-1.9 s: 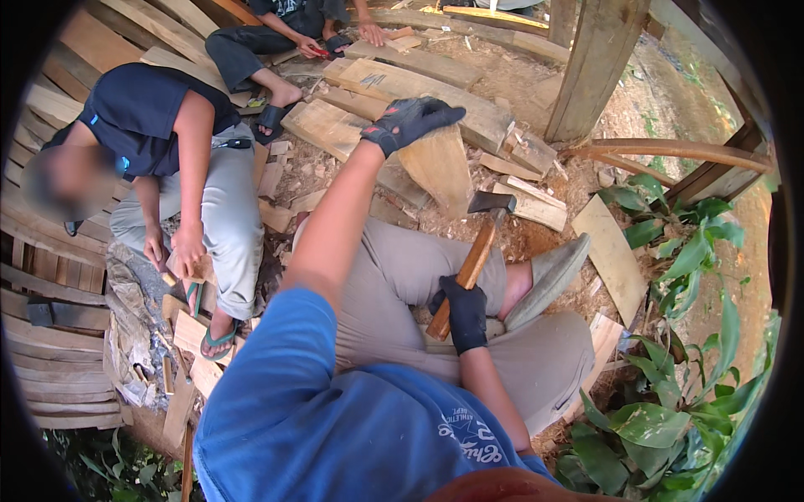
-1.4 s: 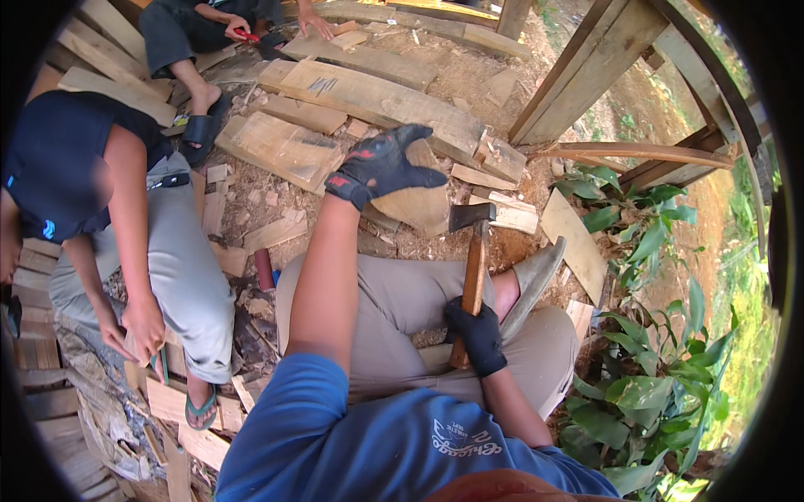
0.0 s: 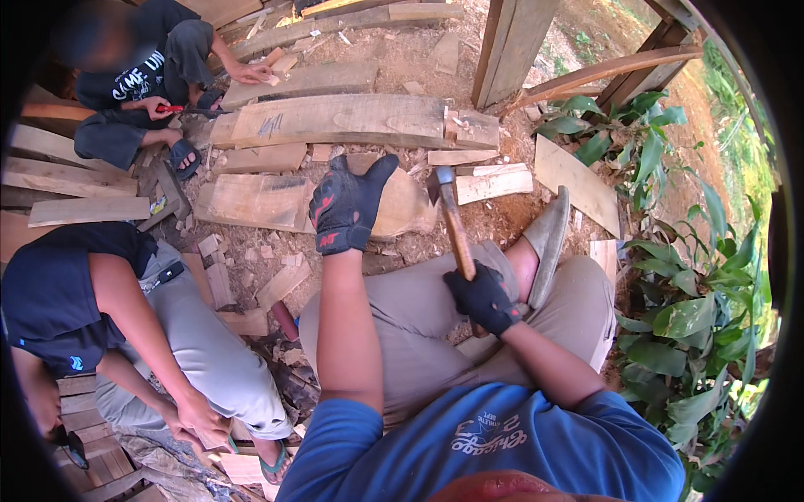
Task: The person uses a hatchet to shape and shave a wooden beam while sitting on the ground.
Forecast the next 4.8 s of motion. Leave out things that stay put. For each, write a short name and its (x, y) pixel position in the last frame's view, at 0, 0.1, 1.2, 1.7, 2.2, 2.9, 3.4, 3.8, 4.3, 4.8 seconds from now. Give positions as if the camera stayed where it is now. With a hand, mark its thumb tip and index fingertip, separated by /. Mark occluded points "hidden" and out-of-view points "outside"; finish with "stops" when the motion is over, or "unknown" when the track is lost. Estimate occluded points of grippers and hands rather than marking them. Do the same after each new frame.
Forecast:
hatchet with wooden handle: (457, 232) (462, 227) (457, 239) (537, 183) (509, 199) (521, 175) (481, 219) (471, 239) (474, 219) (473, 200)
left hand: (394, 161)/(343, 165) (395, 160)/(345, 164) (358, 149)/(348, 166) (351, 152)/(341, 166) (363, 147)/(337, 162) (382, 148)/(343, 161) (386, 148)/(342, 160) (385, 150)/(335, 162) (379, 151)/(331, 162) (371, 150)/(323, 160)
right hand: (453, 270)/(462, 281) (454, 270)/(462, 281) (456, 275)/(464, 284) (484, 241)/(487, 254) (485, 251)/(491, 262) (489, 230)/(496, 247) (472, 266)/(485, 274) (467, 267)/(477, 274) (467, 264)/(480, 275) (467, 252)/(477, 257)

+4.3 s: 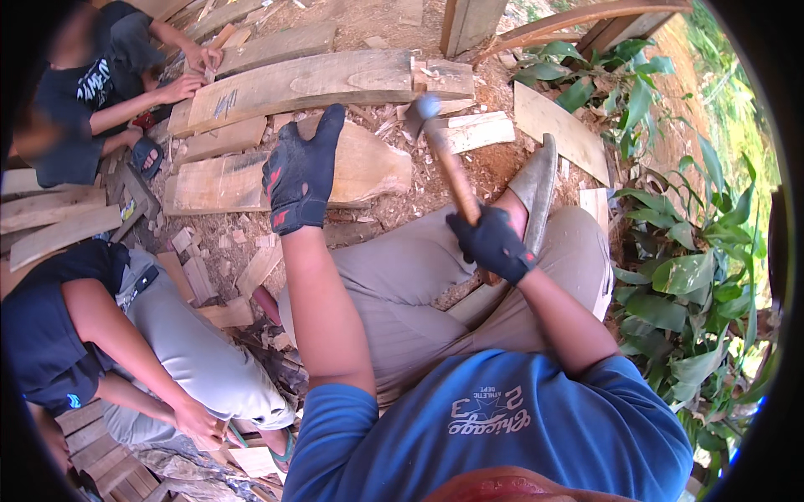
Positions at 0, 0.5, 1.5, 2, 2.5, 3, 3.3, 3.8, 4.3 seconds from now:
hatchet with wooden handle: (454, 173) (450, 153) (453, 197) (451, 194) (447, 193) (453, 205) (460, 209) (444, 211) (441, 221)
short tapered wooden beam: (356, 163) (350, 166) (350, 170) (368, 177) (383, 182) (380, 203) (388, 198) (364, 165) (357, 167)
left hand: (338, 111)/(290, 131) (329, 111)/(280, 130) (341, 134)/(289, 126) (359, 202)/(340, 145) (378, 179)/(358, 151) (353, 165)/(345, 163) (362, 177)/(362, 166) (356, 179)/(361, 166) (343, 180)/(346, 187)
right hand: (450, 223)/(465, 234) (449, 211)/(460, 215) (442, 224)/(447, 242) (440, 220)/(444, 234) (437, 220)/(442, 236) (444, 187)/(463, 187) (419, 151)/(426, 172) (430, 219)/(416, 189) (434, 227)/(414, 195)

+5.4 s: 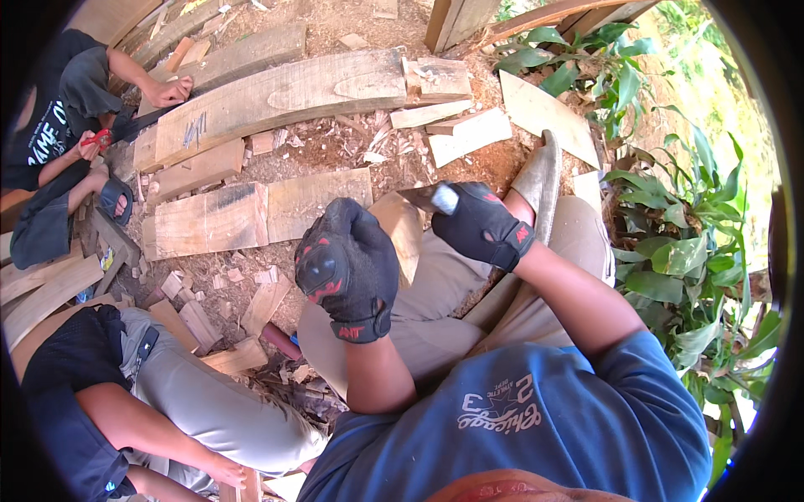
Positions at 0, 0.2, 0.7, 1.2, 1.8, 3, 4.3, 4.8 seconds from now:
hatchet with wooden handle: (446, 205) (473, 190) (432, 204) (442, 179) (424, 201) (442, 172) (431, 202) (431, 178)
left hand: (358, 217)/(362, 224) (352, 220)/(356, 226) (354, 213)/(357, 221) (340, 214)/(347, 219) (343, 205)/(339, 209) (336, 210)/(341, 216) (337, 208)/(336, 209) (328, 209)/(331, 213)
right hand: (444, 211)/(430, 192) (453, 207)/(441, 186) (438, 205)/(425, 186) (444, 194)/(434, 183) (437, 199)/(433, 188) (447, 186)/(447, 183) (437, 202)/(433, 194) (439, 193)/(432, 185)

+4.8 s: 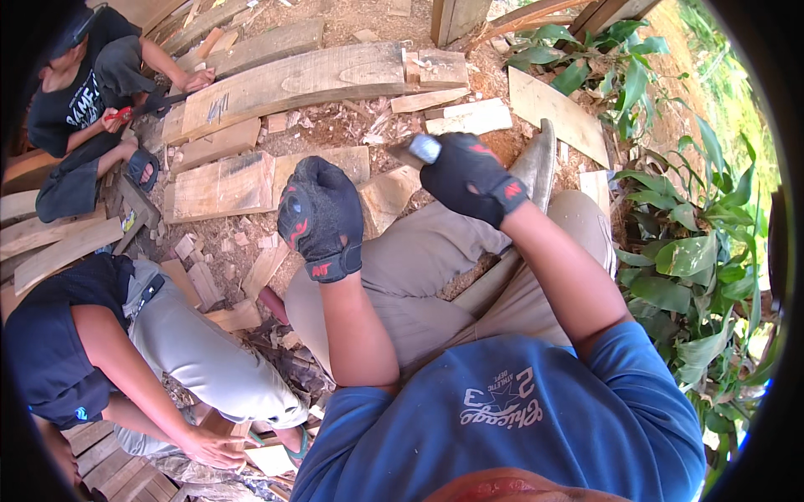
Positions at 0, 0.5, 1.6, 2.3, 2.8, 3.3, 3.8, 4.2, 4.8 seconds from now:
hatchet with wooden handle: (426, 153) (415, 178) (419, 156) (410, 155) (409, 171) (423, 158) (429, 160) (463, 215) (472, 200)
short tapered wooden beam: (379, 198) (384, 202) (377, 194) (351, 184) (360, 182) (368, 184) (371, 179) (358, 176) (379, 166)
left hand: (324, 168)/(328, 174) (331, 166)/(336, 174) (321, 162)/(324, 171) (304, 150)/(304, 161) (313, 146)/(314, 157) (314, 146)/(315, 156) (316, 139)/(318, 152) (313, 126)/(309, 130) (383, 106)/(361, 95)
right hand: (431, 167)/(427, 161) (427, 171)/(429, 165) (431, 166)/(428, 161) (417, 164)/(412, 164) (424, 170)/(423, 168) (428, 165)/(431, 167) (431, 189)/(435, 185) (487, 263)/(492, 234) (473, 247)/(475, 251)

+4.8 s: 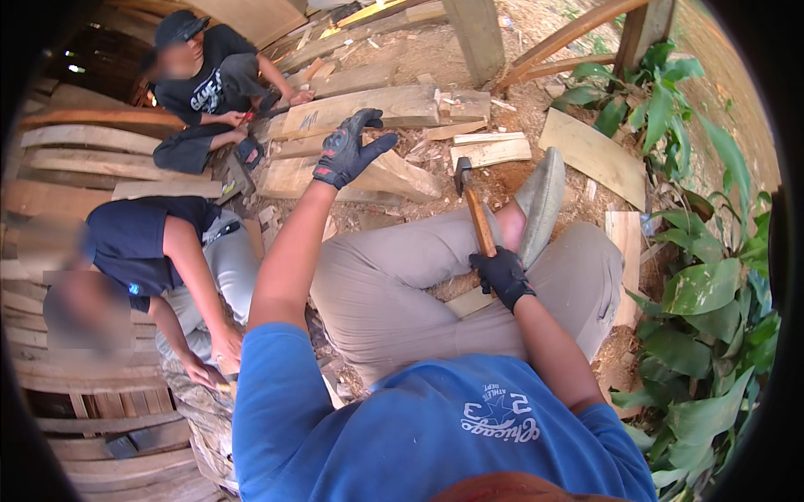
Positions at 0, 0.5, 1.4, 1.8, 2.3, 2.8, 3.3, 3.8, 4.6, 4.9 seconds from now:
hatchet with wooden handle: (477, 216) (476, 214) (473, 213) (420, 125) (420, 195) (467, 22) (450, 191) (544, 23) (489, 16) (440, 179)
short tapered wooden beam: (389, 173) (381, 183) (371, 184) (364, 184) (371, 181) stops
left hand: (387, 129)/(379, 123) (350, 159)/(342, 154) (352, 192)/(356, 201) (358, 188)/(368, 201) (351, 184)/(368, 198) (345, 208)/(355, 212) (332, 194)/(343, 201) (356, 205)/(361, 211) stops
right hand: (471, 256)/(477, 263) (472, 259)/(480, 263) (474, 260)/(484, 266) (419, 203)/(435, 200) (433, 235)/(447, 237) (418, 103)/(427, 118) (457, 235)/(471, 241) (467, 96)/(470, 106) (438, 60)/(449, 85) (457, 230)/(469, 238)

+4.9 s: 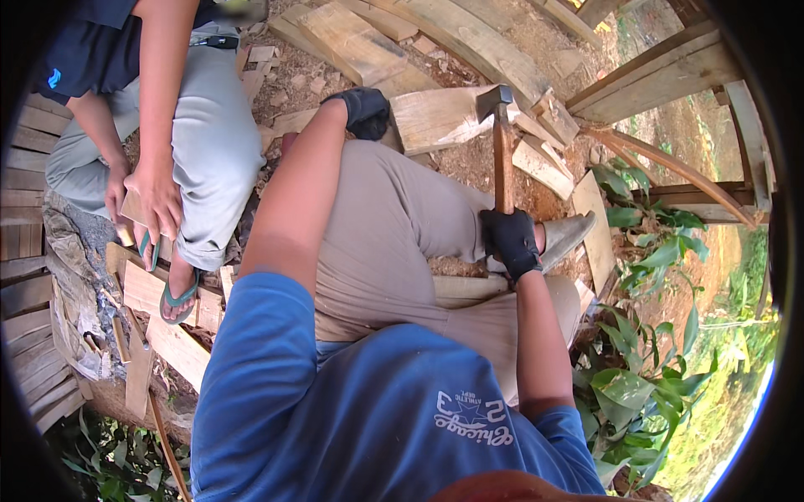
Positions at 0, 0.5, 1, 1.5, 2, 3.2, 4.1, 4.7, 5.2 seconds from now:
hatchet with wooden handle: (502, 161) (496, 211) (498, 209) (495, 208) (499, 211) (594, 253) (580, 245) (511, 215) (515, 220)
short tapered wooden beam: (447, 118) (460, 117) (485, 122) (491, 119) (536, 96) (556, 116) (562, 115) (559, 134) (571, 120)
left hand: (388, 114)/(389, 125) (370, 106)/(371, 121) (400, 98)/(398, 118) (426, 99)/(405, 71) (495, 81)/(478, 28) (524, 142)/(508, 104) (498, 85)/(517, 72) (526, 99)/(544, 88) (561, 127)/(549, 81)
right hand: (483, 215)/(486, 230) (472, 240)/(469, 252) (477, 228)/(471, 242) (475, 229)/(469, 237) (481, 232)/(476, 244) (553, 287)/(554, 282) (540, 256)/(539, 261) (483, 240)/(487, 245) (486, 241)/(488, 249)

